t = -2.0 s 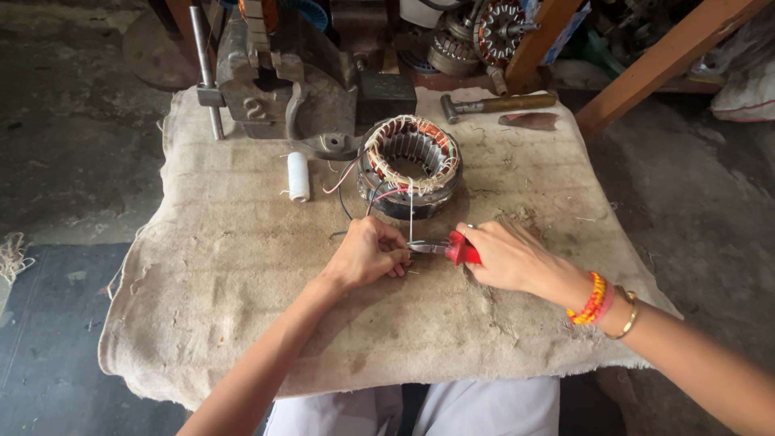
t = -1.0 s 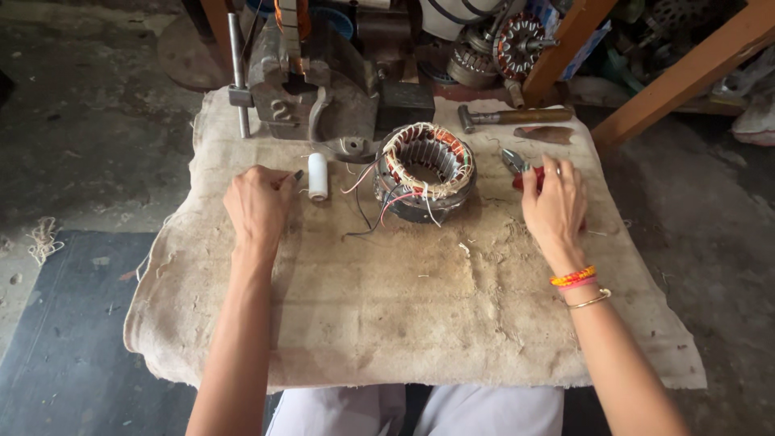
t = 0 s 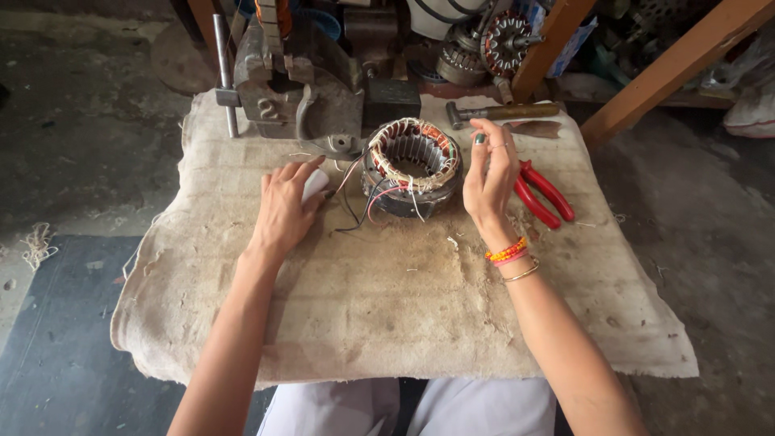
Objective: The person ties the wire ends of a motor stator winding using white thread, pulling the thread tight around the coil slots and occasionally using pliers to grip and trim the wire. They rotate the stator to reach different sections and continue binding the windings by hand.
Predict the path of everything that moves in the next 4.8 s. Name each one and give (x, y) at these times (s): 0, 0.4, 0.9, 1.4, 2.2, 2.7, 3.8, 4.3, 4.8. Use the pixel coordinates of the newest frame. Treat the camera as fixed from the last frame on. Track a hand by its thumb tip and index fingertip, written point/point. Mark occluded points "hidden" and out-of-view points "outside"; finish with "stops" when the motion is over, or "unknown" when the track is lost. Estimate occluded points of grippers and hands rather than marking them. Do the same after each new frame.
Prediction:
white thread spool: (314, 185) (315, 157) (398, 157) (373, 137) (366, 130) (344, 116) (405, 155) (394, 146) (391, 142)
length of white thread: hidden hidden hidden hidden (457, 131) (531, 128) (510, 185) (516, 159) (498, 188)
left hand: (315, 195)/(321, 154) (308, 154)/(309, 114) (385, 151)/(381, 122) (357, 138)/(355, 116) (352, 136)/(355, 119) (324, 121)/(332, 106) (387, 163)/(390, 143) (375, 151)/(377, 132) (376, 152)/(376, 130)
right hand: (480, 134)/(472, 123) (455, 152)/(449, 133) (398, 180)/(414, 157) (425, 164)/(426, 151) (505, 131)/(495, 127) (651, 143)/(641, 135) (426, 168)/(424, 161) (566, 128)/(551, 126) (543, 152)/(564, 109)

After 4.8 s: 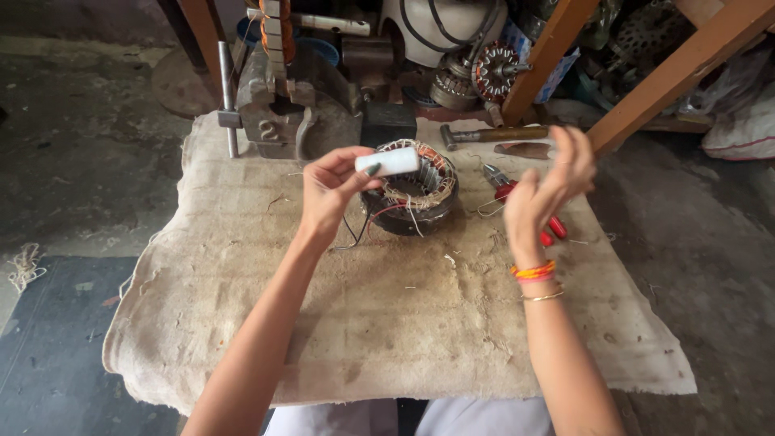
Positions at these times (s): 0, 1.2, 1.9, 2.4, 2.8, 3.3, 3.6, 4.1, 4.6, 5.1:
white thread spool: (387, 162) (385, 161) (413, 188) (406, 169) (359, 136) (405, 172) (416, 178) (419, 182) (415, 175) (399, 165)
length of white thread: (492, 207) (502, 202) (516, 199) (534, 201) (536, 185) (545, 198) (534, 199) (532, 198) (538, 199) (499, 186)
left hand: (372, 172)/(372, 151) (368, 167)/(367, 148) (396, 196)/(399, 173) (385, 183)/(387, 162) (344, 153)/(339, 133) (385, 181)/(385, 159) (393, 189)/(394, 170) (397, 197)/(396, 175) (396, 192)/(396, 172) (376, 175)/(376, 153)
right hand: (534, 172)/(553, 131) (572, 175)/(588, 148) (414, 201)/(417, 176) (461, 178)/(457, 179) (624, 171)/(620, 163) (449, 185)/(448, 160) (425, 200)/(426, 191) (415, 204)/(417, 184) (449, 186)/(450, 182) (526, 166)/(527, 163)

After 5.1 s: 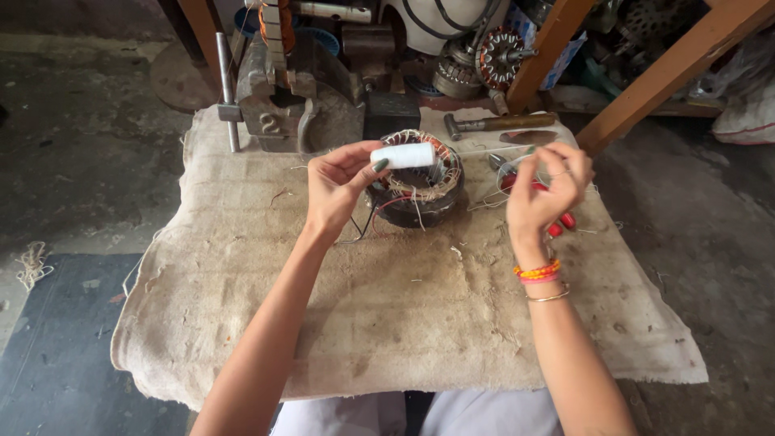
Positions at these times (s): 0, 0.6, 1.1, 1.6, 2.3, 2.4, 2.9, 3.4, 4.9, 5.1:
red-handled pliers: (513, 185) (513, 185) (513, 185) (513, 185) (513, 185) (513, 185) (513, 185) (513, 185) (503, 155) (504, 156)
white thread spool: (403, 156) (393, 145) (416, 169) (402, 159) (389, 161) (391, 163) (395, 164) (396, 170) (406, 164) (408, 164)
length of white thread: (505, 176) (504, 185) (534, 187) (507, 185) (508, 184) (502, 191) (509, 182) (589, 246) (527, 237) (527, 237)
left hand: (380, 167)/(379, 144) (369, 162)/(368, 141) (393, 185)/(393, 163) (378, 173)/(377, 149) (361, 163)/(369, 147) (363, 163)/(371, 148) (367, 165)/(375, 149) (367, 168)/(379, 151) (392, 182)/(391, 157) (392, 183)/(391, 158)
right hand: (533, 155)/(533, 152) (537, 164)/(551, 126) (453, 177)/(450, 158) (539, 148)/(542, 127) (506, 172)/(515, 140) (494, 186)/(498, 148) (510, 169)/(510, 161) (618, 261)/(604, 213) (511, 173)/(501, 143) (514, 174)/(506, 144)

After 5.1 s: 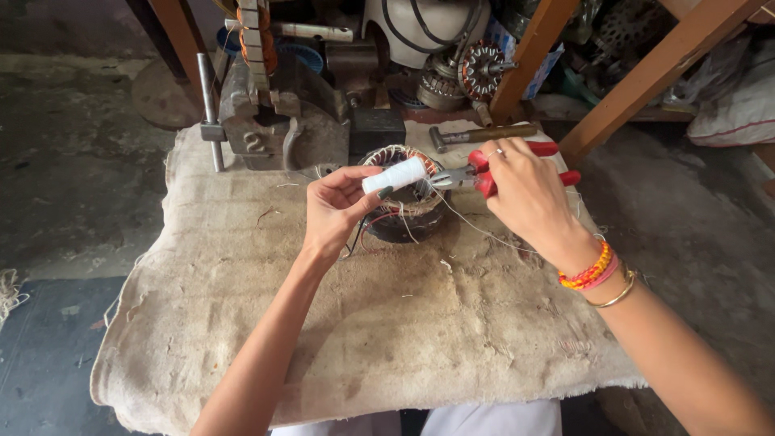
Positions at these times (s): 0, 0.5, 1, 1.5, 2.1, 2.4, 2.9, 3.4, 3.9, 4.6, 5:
red-handled pliers: (487, 176) (476, 184) (475, 187) (502, 186) (493, 178) (514, 198) (512, 222) (487, 226) (492, 199) (469, 182) (469, 182)
white thread spool: (395, 177) (393, 176) (389, 173) (248, 146) (261, 190) (253, 193) stops
length of white thread: (515, 246) (515, 246) (515, 246) (550, 253) (545, 253) (571, 257) (576, 262) (549, 262) (541, 259) stops
left hand: (380, 196)/(378, 171) (380, 196)/(377, 170) (375, 190)/(370, 167) (250, 160)/(235, 142) (251, 183)/(220, 156) (347, 188)/(340, 155) (460, 251)/(470, 246) (432, 247)/(435, 223) (422, 253)/(431, 264) (329, 206)/(342, 214) (430, 235)/(437, 223)
right hand: (499, 184)/(490, 155) (493, 194)/(485, 164) (485, 198)/(475, 170) (497, 208)/(505, 201) (494, 197)/(501, 176) (521, 219)/(506, 202) (521, 245)/(493, 226) (493, 249)/(465, 232) (488, 219)/(477, 205) (547, 177)/(549, 170) (552, 202)/(556, 199)

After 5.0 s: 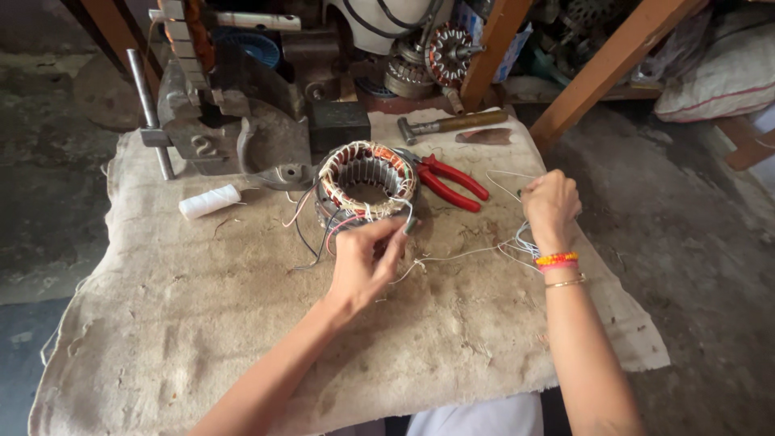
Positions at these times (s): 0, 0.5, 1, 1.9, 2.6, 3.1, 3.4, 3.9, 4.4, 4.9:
length of white thread: (521, 245) (526, 238) (523, 235) (509, 228) (504, 232) (503, 231) (498, 231) (490, 229) (486, 234) (397, 188)
left hand: (404, 230)/(411, 217) (410, 247)/(416, 231) (413, 260)/(425, 238) (419, 271)/(426, 257) (402, 227)/(406, 216) (400, 228)/(405, 215) (403, 232)/(407, 221) (402, 229)/(409, 227) (376, 215)/(386, 213) (276, 108)/(288, 109)
right hand: (527, 187)/(530, 183) (535, 157)/(529, 157) (432, 216)/(428, 209) (417, 245)/(404, 227) (411, 235)/(408, 215) (412, 218)/(407, 197) (410, 220)/(401, 198) (399, 225)/(395, 202) (392, 233)/(391, 192) (446, 218)/(433, 211)

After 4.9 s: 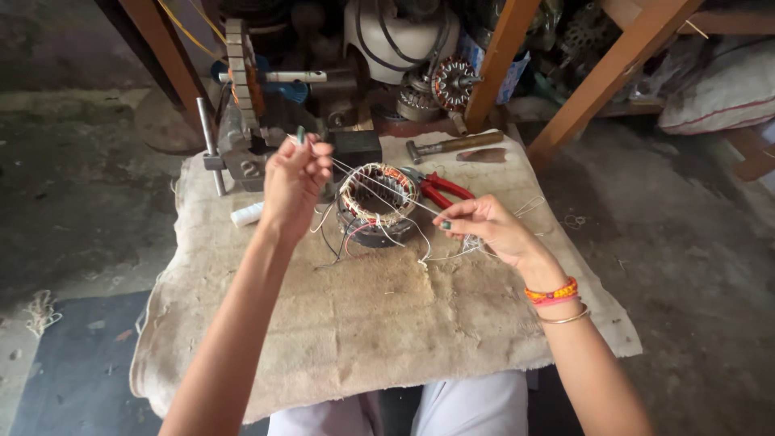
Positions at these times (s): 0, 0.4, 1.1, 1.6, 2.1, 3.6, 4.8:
length of white thread: (406, 201) (393, 155) (386, 194) (365, 150) (462, 214) (485, 236) (486, 241)
left hand: (305, 137)/(314, 137) (151, 113)/(160, 110) (219, 67)/(229, 78) (217, 109)/(219, 119) (288, 188)/(290, 199) (391, 238)/(397, 234) (383, 243)/(389, 239)
right hand: (450, 227)/(439, 221) (602, 202)/(610, 205) (545, 196)/(551, 154) (455, 179)/(432, 166) (536, 172)/(538, 147) (499, 239)/(490, 234) (416, 245)/(409, 243)

